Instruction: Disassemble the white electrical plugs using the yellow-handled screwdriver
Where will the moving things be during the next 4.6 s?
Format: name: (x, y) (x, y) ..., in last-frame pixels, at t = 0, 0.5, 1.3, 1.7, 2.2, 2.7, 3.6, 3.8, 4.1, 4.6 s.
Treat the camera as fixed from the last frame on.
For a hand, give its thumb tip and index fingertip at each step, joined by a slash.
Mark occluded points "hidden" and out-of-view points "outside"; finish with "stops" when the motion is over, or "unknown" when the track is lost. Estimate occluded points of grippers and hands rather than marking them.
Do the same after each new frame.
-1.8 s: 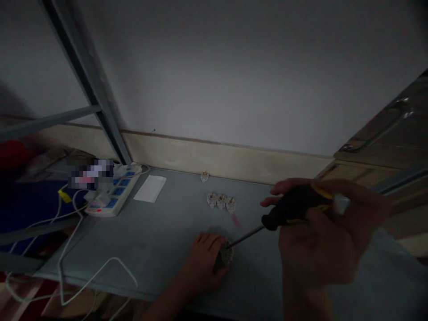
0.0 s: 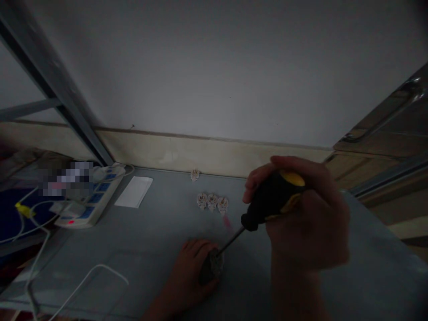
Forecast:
yellow and black screwdriver: (258, 211) (254, 206) (257, 205) (255, 205) (254, 207) (270, 215) (266, 217) (265, 214) (262, 212) (267, 222)
right hand: (306, 187)/(278, 164) (272, 179)/(281, 145) (294, 177)/(275, 152) (284, 185)/(269, 164) (287, 181)/(273, 153) (325, 190)/(304, 163) (313, 198)/(289, 169) (312, 191)/(290, 166) (294, 191)/(281, 164) (302, 208)/(301, 178)

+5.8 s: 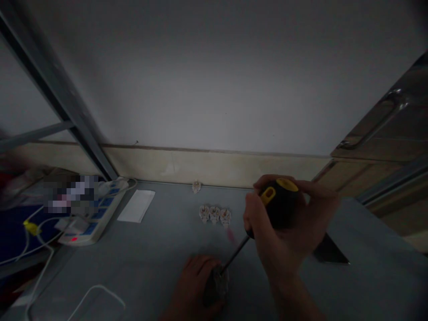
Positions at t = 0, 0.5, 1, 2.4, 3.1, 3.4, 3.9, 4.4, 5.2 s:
yellow and black screwdriver: (257, 223) (254, 224) (251, 219) (310, 211) (308, 204) (295, 226) (250, 237) (250, 251) (249, 251)
clear plug cover: (220, 285) (220, 286) (220, 287) (222, 283) (222, 283) (222, 283) (222, 283) (222, 283) (228, 289)
small screw: hidden hidden hidden hidden (202, 243) (203, 245) (206, 249) (209, 252) (209, 252)
left hand: (214, 301)/(223, 264) (214, 302)/(223, 266) (214, 298)/(222, 266) (210, 273)/(209, 242) (206, 244)/(208, 245) (208, 252)/(213, 256) (207, 251)/(212, 252) (216, 302)/(216, 261) (217, 306)/(223, 273)
right hand: (249, 197)/(294, 186) (266, 198)/(291, 188) (278, 194)/(269, 167) (381, 195)/(379, 167) (375, 194)/(386, 179) (332, 218)/(352, 212) (278, 239)/(276, 232) (261, 248)/(263, 236) (219, 287)/(220, 279)

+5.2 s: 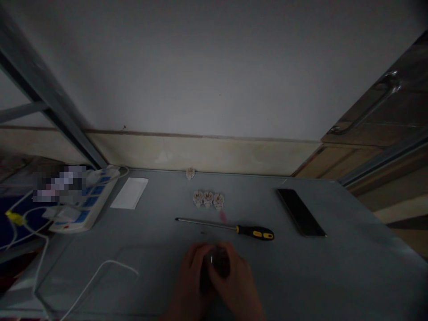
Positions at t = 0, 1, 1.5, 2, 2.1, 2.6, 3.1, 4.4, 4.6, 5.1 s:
white plug base: (213, 260) (204, 254) (187, 244) stops
clear plug cover: (220, 262) (228, 258) (219, 258) (221, 267) (222, 268) (216, 269) (215, 270) (212, 268) (214, 266) (215, 266)
brass plug pin: hidden hidden hidden hidden hidden hidden hidden (235, 254) (227, 247) (226, 237)
left hand: (210, 277)/(215, 250) (198, 271)/(204, 243) (203, 283)/(201, 248) (224, 282)/(222, 249) (226, 285)/(223, 251) (220, 282)/(215, 253) (215, 279)/(220, 257) (213, 278)/(212, 256) (215, 278)/(211, 253) (217, 277)/(212, 252)
right hand: (211, 262)/(212, 255) (228, 246)/(220, 243) (226, 251)/(219, 241) (228, 254)/(220, 242) (227, 255)/(219, 243) (223, 257)/(222, 257) (222, 258)/(228, 267) (234, 256)/(232, 255) (232, 247)/(231, 249) (232, 239)/(230, 242)

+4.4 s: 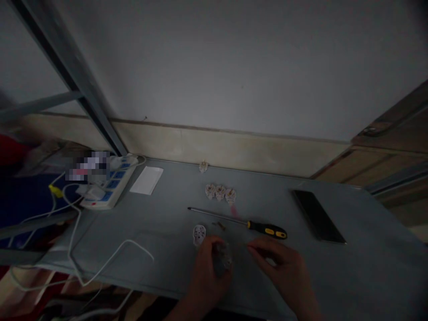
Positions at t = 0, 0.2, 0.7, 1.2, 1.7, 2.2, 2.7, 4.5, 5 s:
clear plug cover: (223, 257) (224, 255) (225, 255) (224, 261) (228, 264) (226, 264) (226, 264) (222, 266) (222, 266)
brass plug pin: (247, 246) (238, 240) (237, 230) stops
brass plug pin: hidden hidden hidden hidden (237, 238) (227, 237) stops
left hand: (223, 267)/(223, 246) (225, 266)/(222, 243) (227, 266)/(223, 242) (228, 269)/(228, 247) (227, 274)/(232, 248) (222, 276)/(228, 248) (222, 272)/(226, 246) (225, 269)/(225, 254) (225, 270)/(227, 258)
right hand: (246, 248)/(244, 247) (244, 240)/(242, 242) (244, 233)/(241, 235) (232, 256)/(226, 262) (242, 238)/(239, 238) (247, 246)/(243, 245) (325, 231)/(323, 255) unknown

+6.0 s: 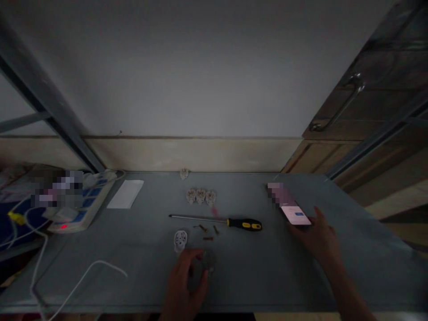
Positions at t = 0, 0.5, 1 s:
black smartphone: (288, 204) (285, 252) (285, 255)
right hand: (287, 220)/(316, 207) (276, 283)/(309, 262) (278, 294)/(296, 279)

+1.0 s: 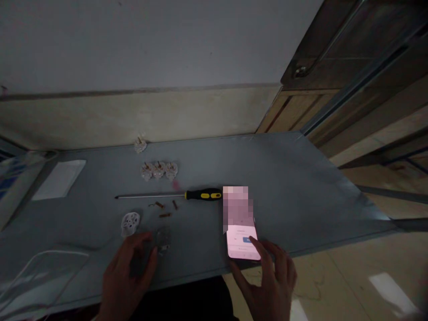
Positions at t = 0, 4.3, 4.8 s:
black smartphone: (239, 223) (250, 184) (253, 165)
right hand: (234, 256)/(252, 240) (246, 202)/(275, 184) (253, 183)/(275, 169)

